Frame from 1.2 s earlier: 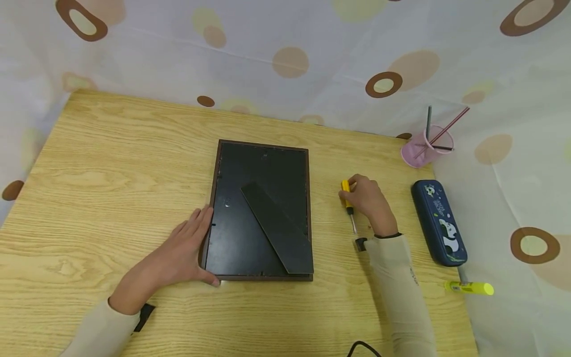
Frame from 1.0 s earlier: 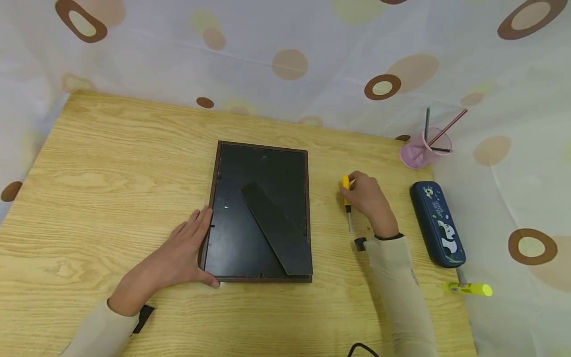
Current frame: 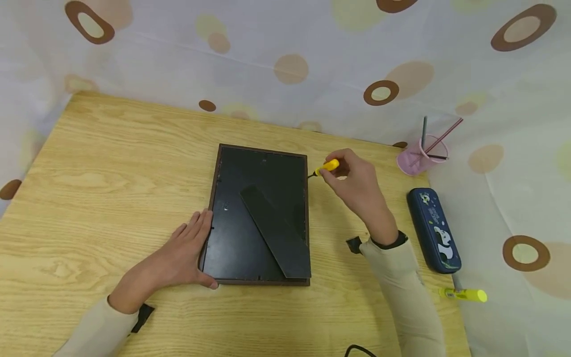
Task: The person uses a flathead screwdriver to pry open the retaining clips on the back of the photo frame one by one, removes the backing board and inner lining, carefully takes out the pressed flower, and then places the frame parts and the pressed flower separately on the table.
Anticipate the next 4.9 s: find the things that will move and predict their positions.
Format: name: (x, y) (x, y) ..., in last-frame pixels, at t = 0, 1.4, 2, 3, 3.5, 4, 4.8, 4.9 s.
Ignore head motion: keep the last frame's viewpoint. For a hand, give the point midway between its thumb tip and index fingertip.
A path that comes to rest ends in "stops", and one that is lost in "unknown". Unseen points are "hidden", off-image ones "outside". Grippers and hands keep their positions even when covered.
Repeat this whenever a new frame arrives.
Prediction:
yellow-handled flathead screwdriver: (321, 170) (278, 165) (279, 165) (272, 175) (270, 173) (268, 171) (273, 160) (273, 158)
right hand: (330, 169) (289, 172) (290, 174) (282, 182) (279, 181) (277, 178) (282, 165) (283, 163)

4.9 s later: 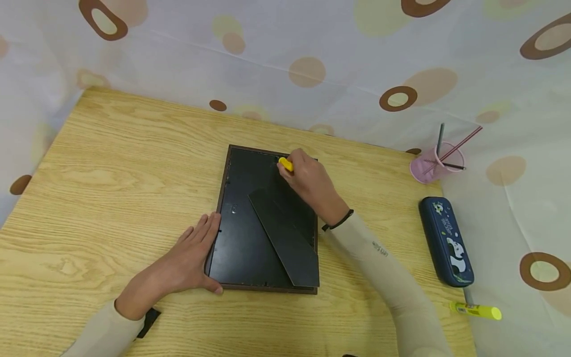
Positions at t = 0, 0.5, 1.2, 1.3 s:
yellow-handled flathead screwdriver: (283, 162) (287, 151) (287, 142) (287, 141)
right hand: (293, 167) (293, 155) (295, 142) (295, 140)

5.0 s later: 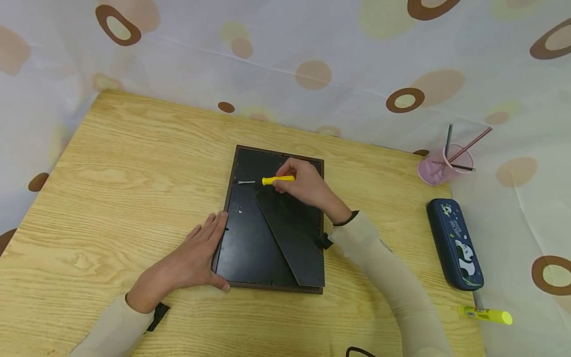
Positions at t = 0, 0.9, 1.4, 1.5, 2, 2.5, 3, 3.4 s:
yellow-handled flathead screwdriver: (267, 181) (263, 181) (262, 180) (261, 179) (260, 175) (251, 170) (243, 166) (237, 165)
right hand: (283, 181) (279, 182) (277, 181) (277, 180) (273, 173) (260, 167) (248, 164) (242, 162)

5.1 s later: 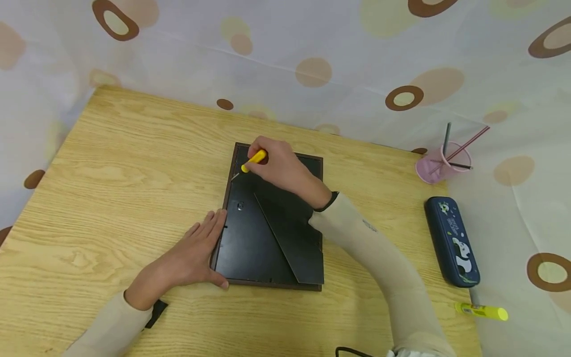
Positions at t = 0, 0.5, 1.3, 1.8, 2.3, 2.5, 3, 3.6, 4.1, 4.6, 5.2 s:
yellow-handled flathead screwdriver: (247, 167) (257, 182) (263, 206) (260, 219) (255, 224) (256, 225) (256, 226) (254, 229) (251, 226) (250, 226) (243, 222)
right hand: (258, 165) (270, 181) (277, 206) (277, 220) (274, 226) (274, 226) (275, 228) (274, 232) (270, 231) (268, 231) (254, 223)

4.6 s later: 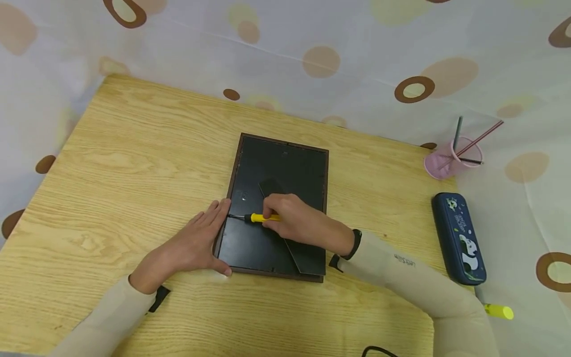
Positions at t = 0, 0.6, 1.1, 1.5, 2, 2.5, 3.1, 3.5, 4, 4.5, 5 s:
yellow-handled flathead screwdriver: (254, 217) (247, 213) (236, 204) (230, 203) (218, 201) (214, 200) (233, 202) (248, 197) (286, 168) (312, 157) (314, 155)
right hand: (272, 222) (258, 214) (240, 208) (234, 207) (221, 203) (217, 201) (239, 202) (256, 194) (291, 166) (314, 157) (314, 158)

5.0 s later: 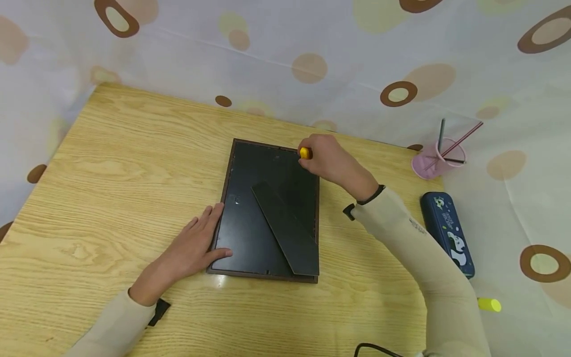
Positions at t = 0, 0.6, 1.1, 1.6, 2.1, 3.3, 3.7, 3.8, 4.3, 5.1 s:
yellow-handled flathead screwdriver: (305, 158) (301, 159) (296, 162) (291, 167) (287, 170) (299, 164) (307, 162) (308, 162) (316, 161) (305, 162)
right hand: (305, 161) (302, 163) (295, 165) (289, 171) (285, 174) (299, 166) (307, 164) (308, 164) (319, 165) (304, 166)

